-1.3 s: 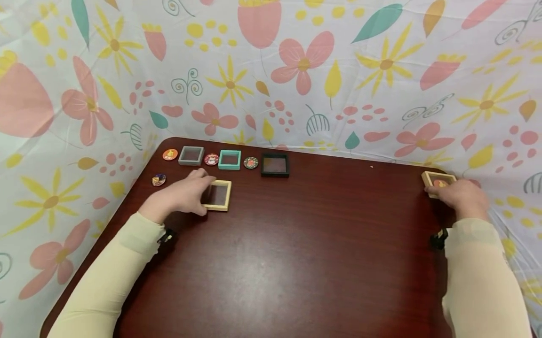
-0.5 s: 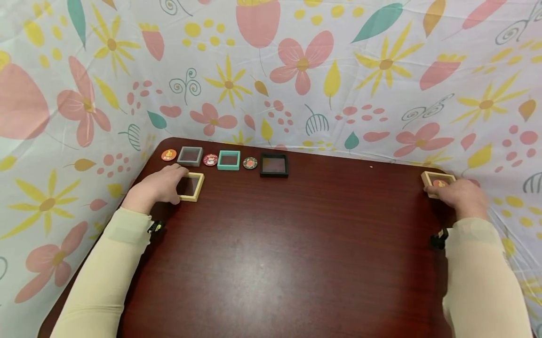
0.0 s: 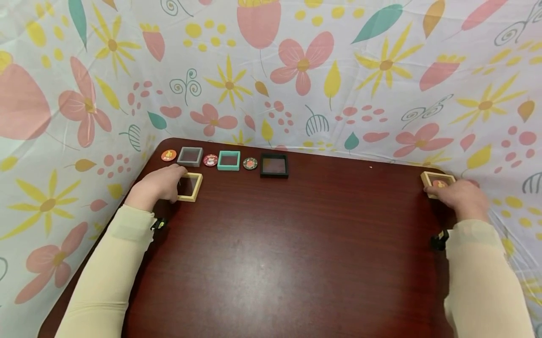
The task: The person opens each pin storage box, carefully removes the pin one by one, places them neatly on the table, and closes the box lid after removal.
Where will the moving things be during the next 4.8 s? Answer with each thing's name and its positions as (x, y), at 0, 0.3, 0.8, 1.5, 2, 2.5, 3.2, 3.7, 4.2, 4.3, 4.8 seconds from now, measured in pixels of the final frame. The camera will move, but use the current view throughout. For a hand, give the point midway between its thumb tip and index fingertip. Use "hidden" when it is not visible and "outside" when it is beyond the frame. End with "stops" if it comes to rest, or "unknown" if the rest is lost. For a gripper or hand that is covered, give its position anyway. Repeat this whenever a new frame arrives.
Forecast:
yellow square display box: (439, 183) (432, 180) (367, 177) (304, 211) (298, 225) (297, 224) (294, 228) (283, 234) (283, 240) stops
round orange pin badge: (440, 185) (432, 182) (368, 177) (308, 213) (301, 227) (301, 226) (294, 227) (283, 234) (282, 241) stops
left hand: (188, 187) (187, 188) (188, 188) (189, 188) (189, 188) (200, 181) (281, 222) (285, 234) (283, 242) (283, 244) (283, 247)
right hand: (454, 190) (442, 185) (377, 179) (318, 213) (311, 229) (310, 229) (309, 229) (298, 244) stops

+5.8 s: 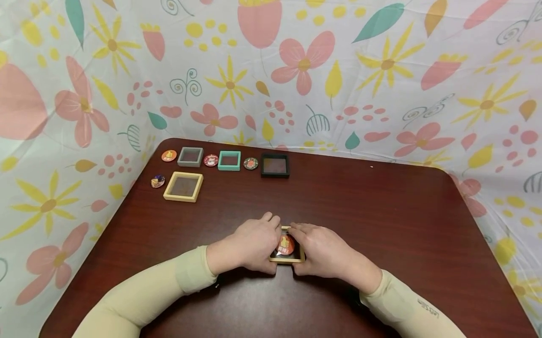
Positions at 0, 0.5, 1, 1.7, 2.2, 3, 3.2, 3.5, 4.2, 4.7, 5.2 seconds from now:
left hand: (284, 249) (285, 248) (285, 248) (287, 245) (293, 241) (296, 236) stops
right hand: (302, 246) (300, 246) (298, 245) (301, 242) (307, 231) (312, 217) (311, 213) (312, 212) (317, 239) stops

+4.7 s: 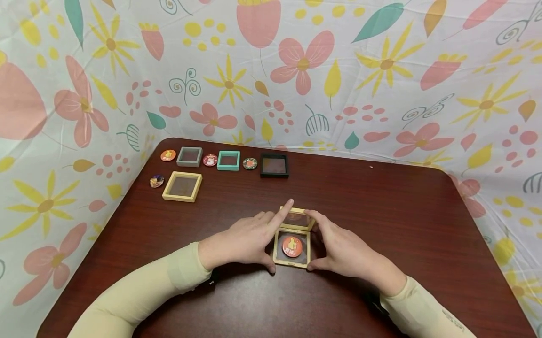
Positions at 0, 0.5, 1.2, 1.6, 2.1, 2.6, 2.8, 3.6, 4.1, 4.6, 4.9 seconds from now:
round orange pin badge: (292, 247) (292, 247) (294, 247) (295, 247) (295, 248) (275, 223) (255, 209) (217, 186) (213, 187) stops
left hand: (294, 236) (295, 233) (303, 250) (302, 253) (301, 252) (285, 229) (264, 216) (229, 189) (223, 188) stops

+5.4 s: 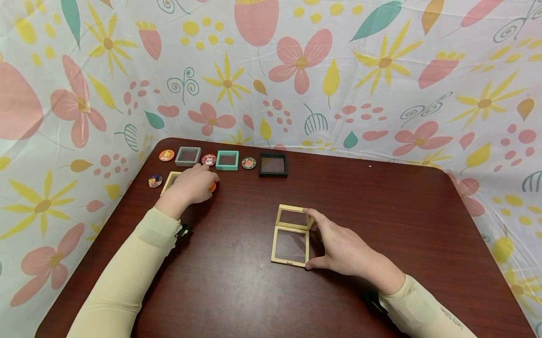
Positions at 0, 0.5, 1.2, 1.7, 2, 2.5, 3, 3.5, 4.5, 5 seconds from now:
left hand: (224, 186) (261, 188) (292, 204) (296, 211) (293, 218) (291, 237) (290, 245) stops

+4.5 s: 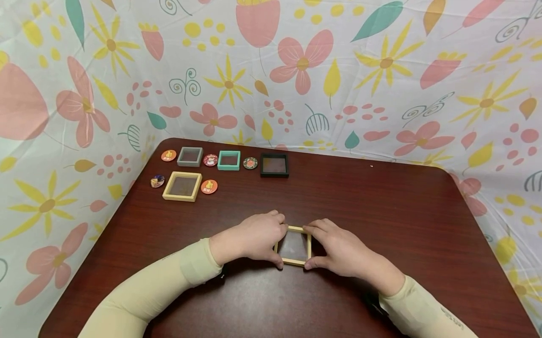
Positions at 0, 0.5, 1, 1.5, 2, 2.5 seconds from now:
yellow square display box: (293, 245) (293, 245) (294, 246) (289, 240) (274, 220) (250, 196)
left hand: (291, 251) (291, 248) (298, 247) (295, 241) (279, 223) (256, 197)
right hand: (312, 246) (311, 247) (311, 247) (307, 239) (298, 214) (272, 197)

